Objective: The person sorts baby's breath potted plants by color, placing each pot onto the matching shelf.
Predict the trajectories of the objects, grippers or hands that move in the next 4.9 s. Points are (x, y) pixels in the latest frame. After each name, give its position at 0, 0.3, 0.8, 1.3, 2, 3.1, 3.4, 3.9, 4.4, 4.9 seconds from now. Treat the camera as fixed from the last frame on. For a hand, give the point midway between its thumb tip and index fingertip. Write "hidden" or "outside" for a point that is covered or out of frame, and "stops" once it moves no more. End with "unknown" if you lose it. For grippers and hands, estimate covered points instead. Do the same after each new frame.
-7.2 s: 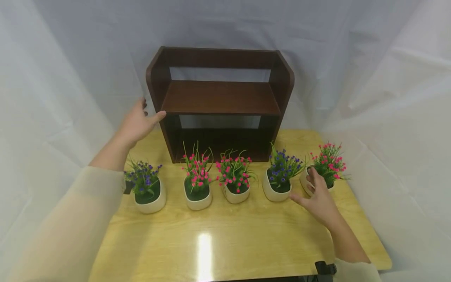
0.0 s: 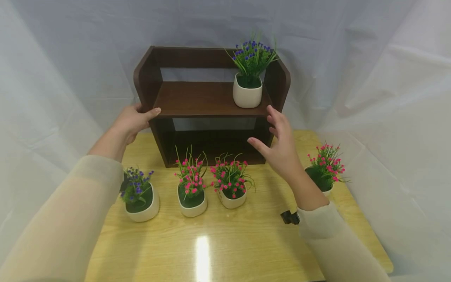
pink flowers in white pot: (232, 185) (232, 185) (232, 185) (232, 185) (232, 185) (231, 177) (230, 168) (228, 155) (225, 151) (224, 146)

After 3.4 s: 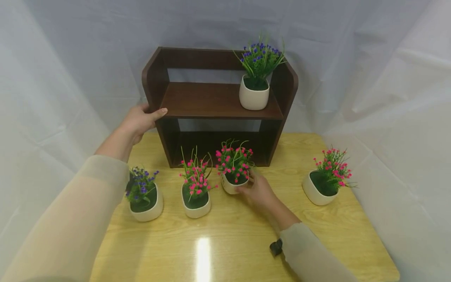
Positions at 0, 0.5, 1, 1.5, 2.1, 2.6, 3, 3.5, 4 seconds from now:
pink flowers in white pot: (235, 170) (232, 157) (230, 153) (229, 148) (227, 144) (225, 142) stops
right hand: (233, 175) (229, 163) (227, 159) (225, 154) (222, 150) (221, 149) stops

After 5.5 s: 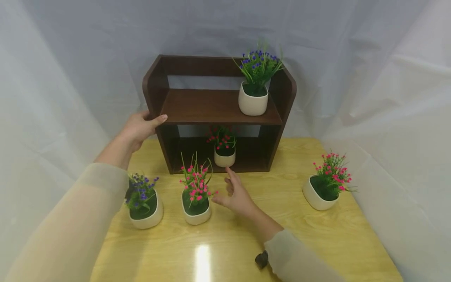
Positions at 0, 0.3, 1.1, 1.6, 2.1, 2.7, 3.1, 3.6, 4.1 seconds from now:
pink flowers with tall grass in white pot: (196, 197) (196, 197) (196, 197) (196, 196) (195, 184) (194, 166) (193, 163) (191, 157) (190, 152)
right hand: (214, 180) (204, 193) (193, 201) (191, 200) (193, 188) (192, 173) (192, 167) (189, 163) (186, 158)

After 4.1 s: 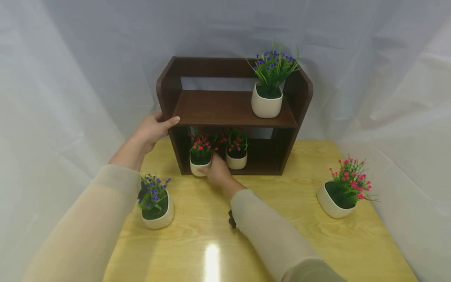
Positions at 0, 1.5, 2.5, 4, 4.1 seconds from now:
right hand: (197, 159) (200, 156) (226, 173) (316, 212) (320, 213)

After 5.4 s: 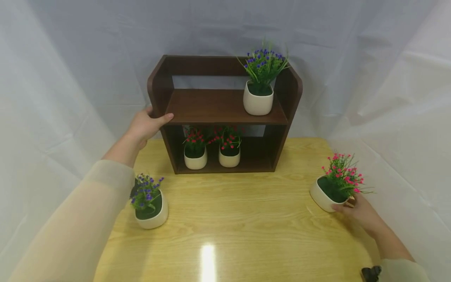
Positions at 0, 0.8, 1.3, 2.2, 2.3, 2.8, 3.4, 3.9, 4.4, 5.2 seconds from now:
pink flowers in white pot: (334, 186) (332, 185) (324, 177) (282, 171) (277, 169) (265, 160) (259, 157) (258, 154) (256, 150) (256, 146)
right hand: (326, 192) (325, 191) (319, 183) (279, 176) (276, 175) (261, 165) (253, 163) (253, 160) (251, 155) (251, 150)

